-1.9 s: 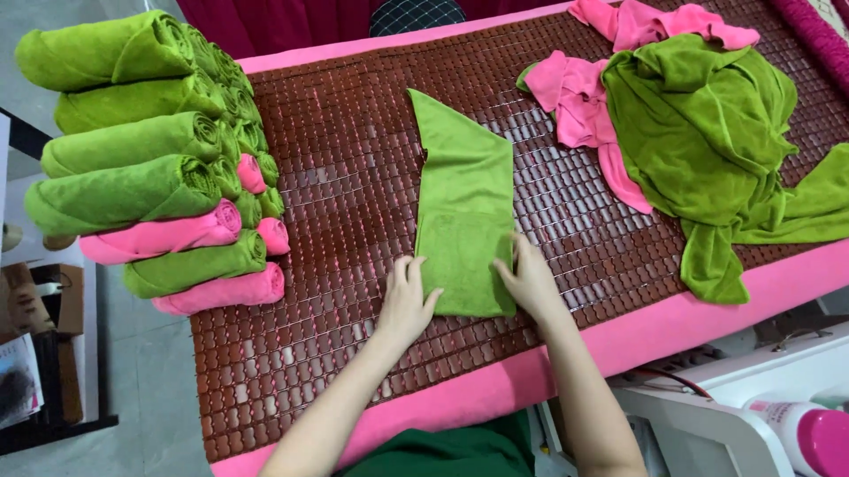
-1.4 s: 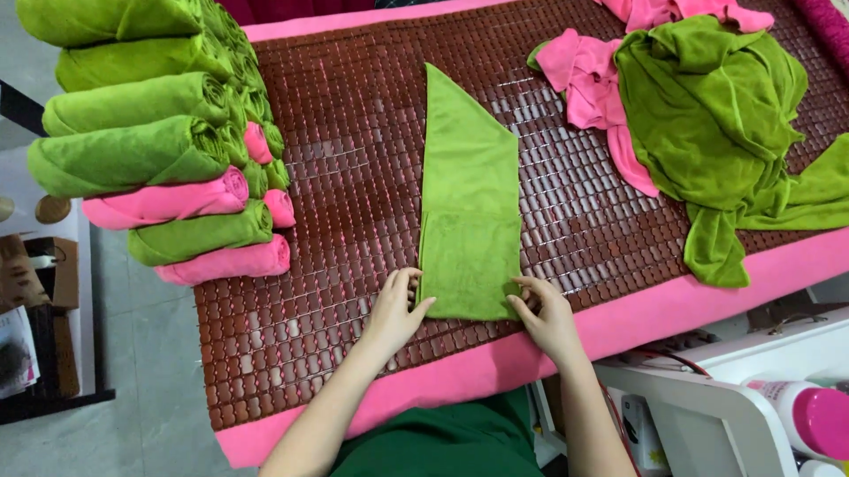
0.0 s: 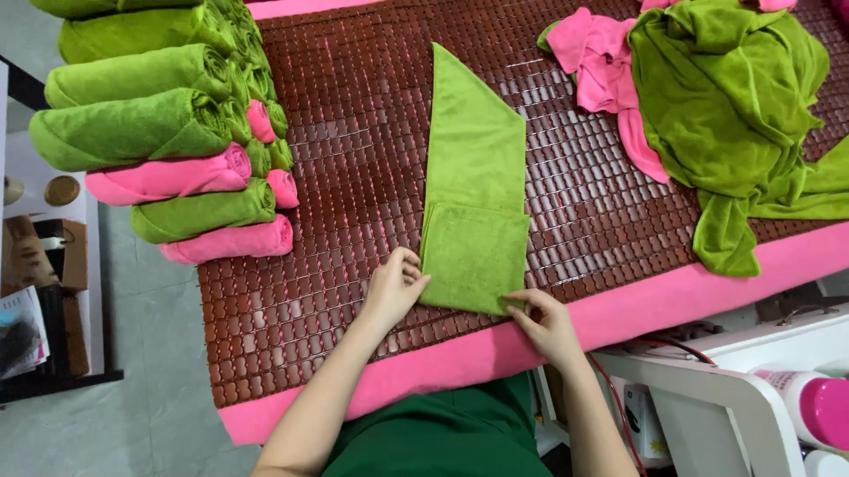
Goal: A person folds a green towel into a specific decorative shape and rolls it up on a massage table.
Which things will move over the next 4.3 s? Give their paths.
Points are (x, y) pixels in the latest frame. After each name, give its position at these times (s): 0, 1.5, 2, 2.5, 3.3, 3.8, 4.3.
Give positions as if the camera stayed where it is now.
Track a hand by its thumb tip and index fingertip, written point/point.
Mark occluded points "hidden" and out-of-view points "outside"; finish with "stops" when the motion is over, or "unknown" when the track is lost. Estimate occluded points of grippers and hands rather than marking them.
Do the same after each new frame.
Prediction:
left hand: (426, 279)/(415, 266) (475, 257)/(477, 222) (475, 264)/(473, 226) (480, 263)/(475, 227) (479, 259)/(473, 224) (442, 309)/(449, 290) (430, 268)/(442, 255)
right hand: (508, 310)/(504, 294) (473, 249)/(477, 221) (472, 229)/(472, 198) (455, 142)/(462, 120) (484, 101)/(481, 85) (504, 313)/(496, 294) (505, 278)/(506, 270)

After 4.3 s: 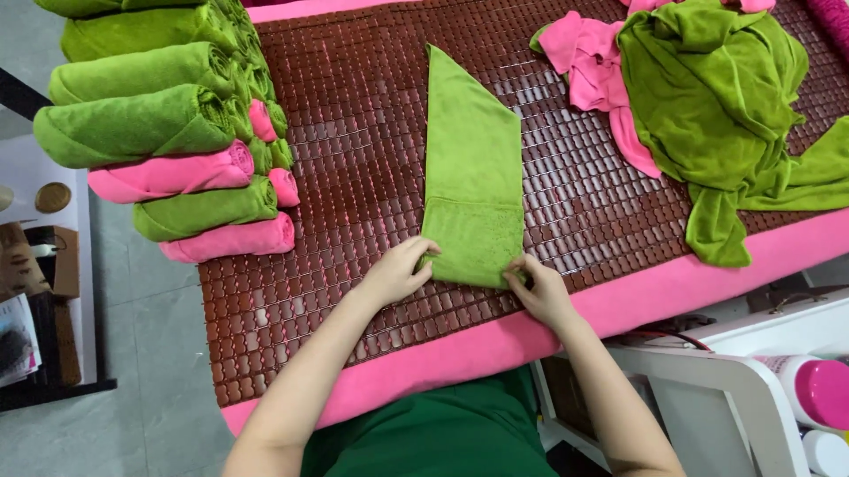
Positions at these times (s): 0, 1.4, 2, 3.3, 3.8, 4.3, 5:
green towel: (474, 188) (473, 185) (473, 177) (472, 174) (473, 173) (473, 171) (471, 159)
left hand: (429, 267)/(440, 254) (449, 272)/(456, 268) (447, 242)/(450, 240) (462, 263)/(461, 245) (459, 264)/(461, 244) (454, 256)/(461, 244) (451, 216)/(451, 213)
right hand: (504, 276)/(504, 268) (494, 281)/(486, 273) (499, 258)/(498, 250) (473, 202)/(450, 190) (516, 221)/(494, 209) (505, 261)/(496, 253) (509, 221)/(502, 215)

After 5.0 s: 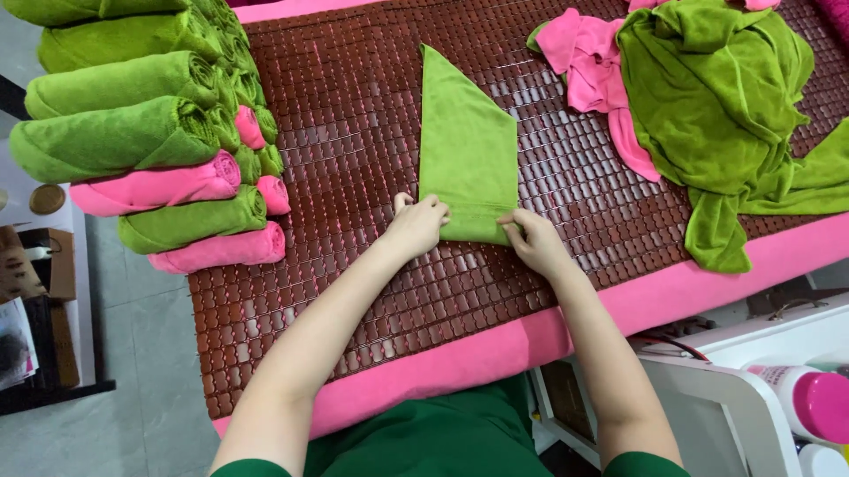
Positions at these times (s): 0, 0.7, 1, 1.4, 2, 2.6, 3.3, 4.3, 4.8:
green towel: (467, 164) (469, 163) (468, 164) (472, 180) (472, 172) (472, 168) (472, 168) (471, 212) (471, 205)
left hand: (446, 222)/(446, 218) (458, 243)/(461, 221) (455, 222)/(459, 212) (450, 245)/(454, 230) (457, 208)/(455, 206) (465, 207)/(466, 201) (467, 235)/(466, 194) (483, 268)/(468, 237) (487, 228)/(470, 220)
right hand: (505, 228)/(498, 222) (505, 249)/(500, 224) (508, 238)/(500, 220) (510, 260)/(503, 244) (518, 223)/(508, 216) (515, 205)/(518, 205) (500, 230)/(496, 212) (508, 254)/(504, 244) (506, 220)/(510, 218)

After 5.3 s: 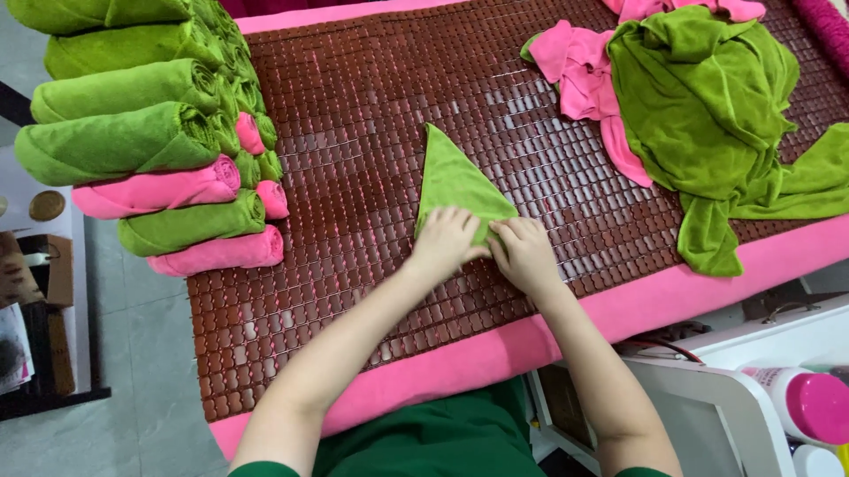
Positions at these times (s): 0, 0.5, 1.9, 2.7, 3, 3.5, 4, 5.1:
green towel: (463, 201) (463, 210) (460, 205) (455, 219) (456, 215) (463, 204) (467, 189) (460, 190)
left hand: (483, 253)/(475, 218) (485, 269)/(476, 220) (477, 265)/(471, 220) (464, 294)/(462, 244) (464, 257)/(463, 227) (459, 245)/(457, 218) (457, 225)/(458, 198) (493, 217)/(478, 187)
right hand: (490, 240)/(490, 228) (492, 220)/(494, 223) (490, 251)/(485, 232) (484, 246)/(483, 219) (482, 249)/(473, 232) (482, 236)/(467, 211) (477, 225)/(464, 190) (500, 234)/(519, 209)

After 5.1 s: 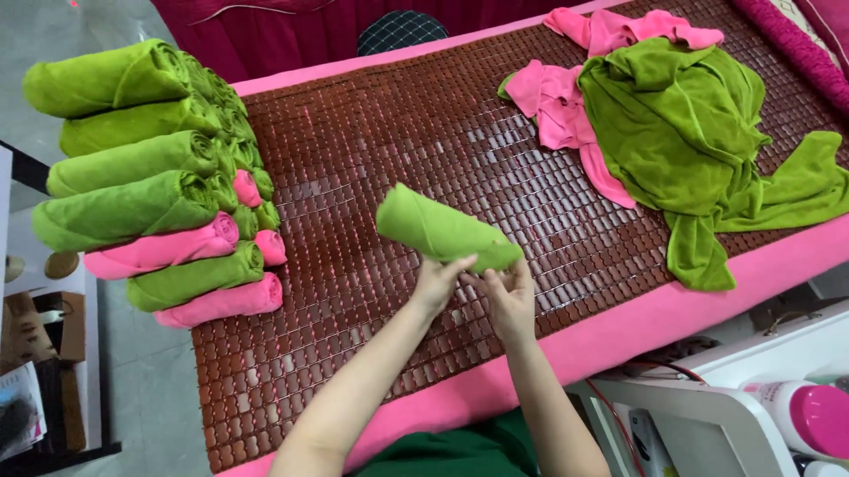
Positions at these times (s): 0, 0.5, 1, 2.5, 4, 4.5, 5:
green towel: (446, 231) (451, 291) (442, 287) (439, 291) (446, 298) (459, 287) (464, 283)
left hand: (479, 254)/(463, 226) (450, 266)/(458, 260) (453, 267)/(452, 256) (429, 283)/(437, 285) (449, 292)/(440, 303) (456, 294)/(445, 305) (465, 323)/(452, 269)
right hand: (487, 270)/(504, 244) (480, 286)/(471, 283) (474, 277)/(456, 279) (451, 274)/(456, 270) (459, 314)/(461, 299) (459, 311)/(464, 298) (481, 262)/(496, 275)

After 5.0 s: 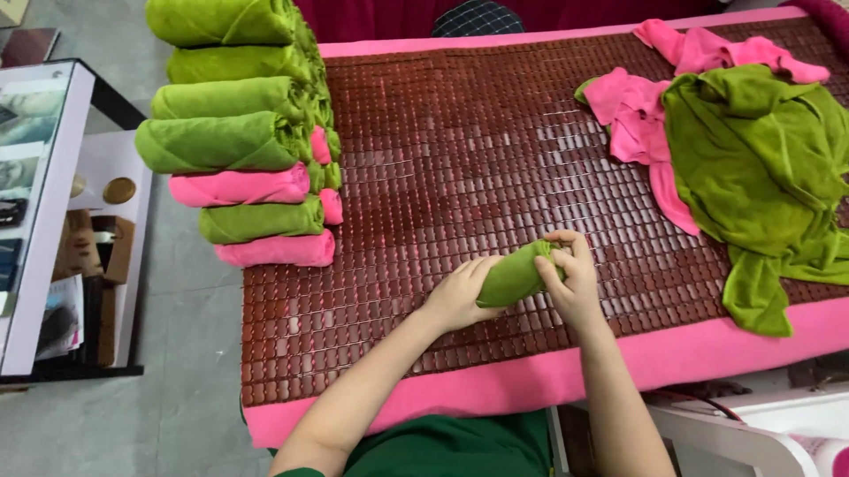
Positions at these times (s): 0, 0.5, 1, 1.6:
green towel: (513, 276) (516, 275) (362, 206) (222, 43)
left hand: (507, 316)/(503, 260) (496, 310)/(505, 256) (356, 217)/(383, 178) (208, 73)/(229, 8)
right hand: (537, 258)/(549, 274) (533, 244)/(534, 247) (518, 265)/(507, 248) (534, 286)/(528, 281)

